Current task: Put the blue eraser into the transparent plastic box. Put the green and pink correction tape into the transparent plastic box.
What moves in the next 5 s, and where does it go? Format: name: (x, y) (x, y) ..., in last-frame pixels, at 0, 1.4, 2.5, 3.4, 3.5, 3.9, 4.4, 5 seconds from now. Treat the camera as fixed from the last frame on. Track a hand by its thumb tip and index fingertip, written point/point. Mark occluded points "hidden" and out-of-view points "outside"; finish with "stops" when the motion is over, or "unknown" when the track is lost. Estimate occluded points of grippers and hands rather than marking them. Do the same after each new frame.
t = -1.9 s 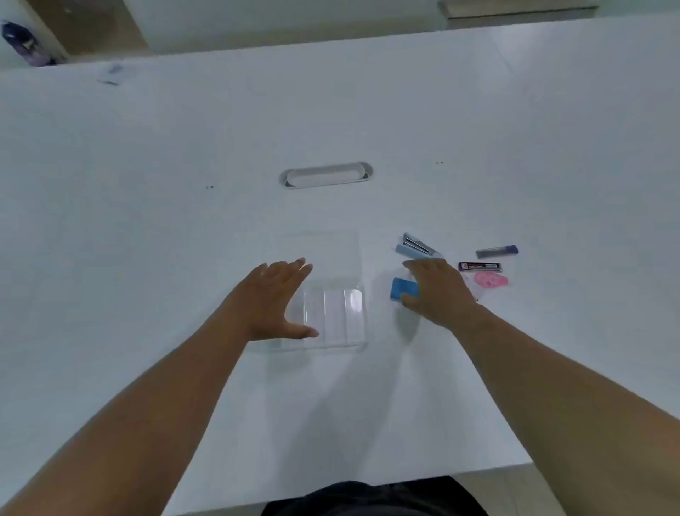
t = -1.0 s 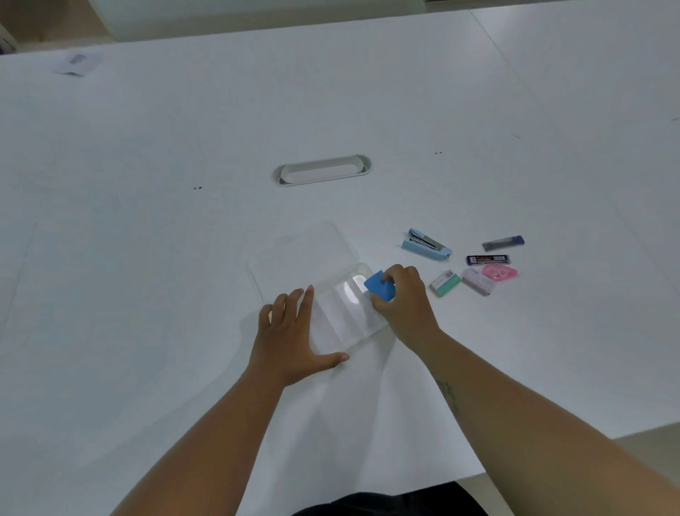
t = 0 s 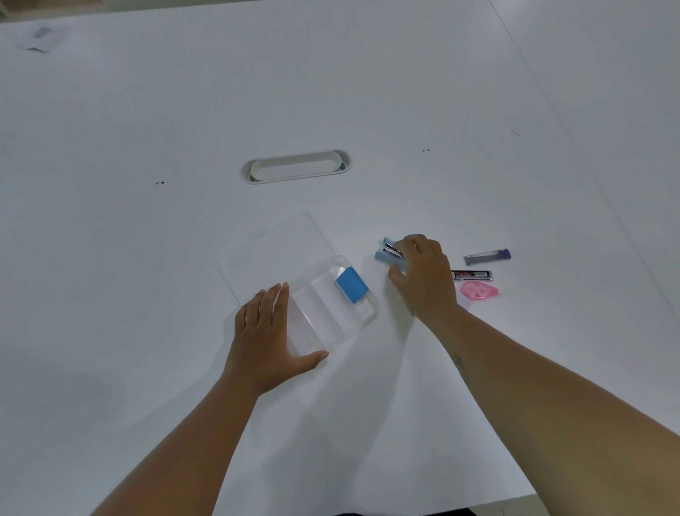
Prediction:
green and white eraser: hidden (525, 333) (344, 293) stops
pale pink eraser: hidden (453, 300) (272, 317) (344, 295) (341, 299) stops
pink correction tape: (479, 290) (479, 290) (479, 290) (479, 290) (479, 290) (474, 295) (419, 275) (315, 304)
left hand: (325, 353)/(282, 286) (462, 326)/(439, 292) (284, 338)/(259, 314) (355, 313)/(337, 285) (354, 314)/(332, 284) (360, 320)/(330, 281) (333, 351)/(282, 281) (323, 357)/(270, 289)
right hand: (399, 268)/(399, 251) (508, 337)/(528, 324) (356, 302)/(340, 281) (451, 289)/(453, 258) (457, 291)/(462, 261) (478, 311)/(474, 290) (414, 285)/(412, 267) (311, 307)/(317, 298)

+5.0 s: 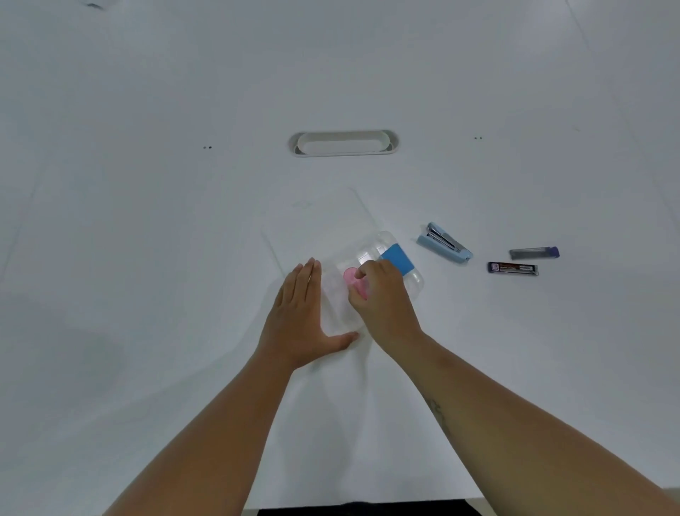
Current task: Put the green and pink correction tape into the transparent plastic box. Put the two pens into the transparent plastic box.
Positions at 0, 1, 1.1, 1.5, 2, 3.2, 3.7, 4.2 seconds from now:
black pencil lead case: (512, 268) (524, 266) (525, 266) (533, 262) (466, 246) (319, 297) (339, 308) (336, 290)
grey lead tube with purple cap: (533, 253) (546, 250) (545, 251) (575, 247) (535, 243) (327, 299) stops
left hand: (360, 333)/(313, 260) (504, 276)/(499, 254) (504, 271)/(497, 261) (505, 268)/(499, 263) (440, 255)/(433, 250) (310, 298)/(306, 292) (320, 301)/(334, 286) (315, 346)/(318, 255)
right hand: (352, 283)/(359, 275) (560, 265)/(548, 244) (559, 262)/(546, 248) (565, 267)/(567, 264) (523, 261)/(528, 259) (375, 290)/(392, 289) (388, 304)/(399, 298) (429, 264)/(438, 245)

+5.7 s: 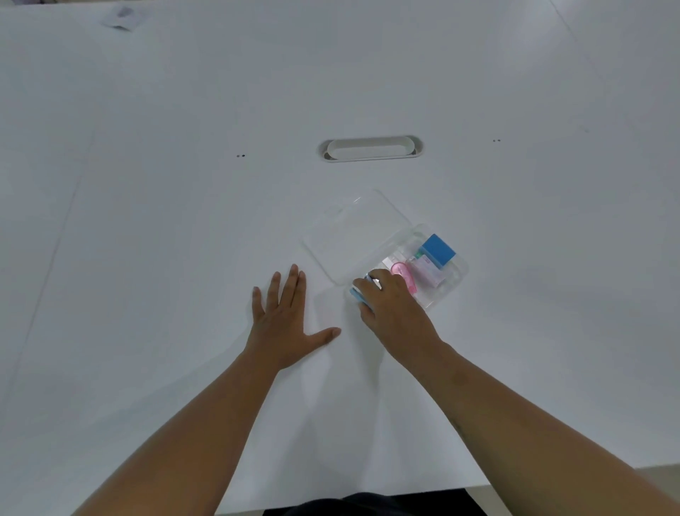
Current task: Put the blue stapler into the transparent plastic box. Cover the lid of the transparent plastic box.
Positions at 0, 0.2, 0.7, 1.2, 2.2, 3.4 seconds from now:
transparent plastic box with hinged lid: (408, 276) (408, 276) (408, 276) (408, 276) (406, 261) (425, 213)
light blue stapler: (367, 289) (366, 290) (376, 290) (398, 265) stops
left hand: (338, 326)/(297, 269) (338, 326)/(296, 270) (328, 303)/(296, 260) (338, 240)/(312, 222) (346, 185)/(348, 186) (396, 268)/(388, 239)
right hand: (363, 303)/(360, 285) (366, 307)/(366, 289) (370, 313)/(369, 296) (401, 279)/(390, 247) (408, 188)/(405, 159) (460, 272)/(450, 246)

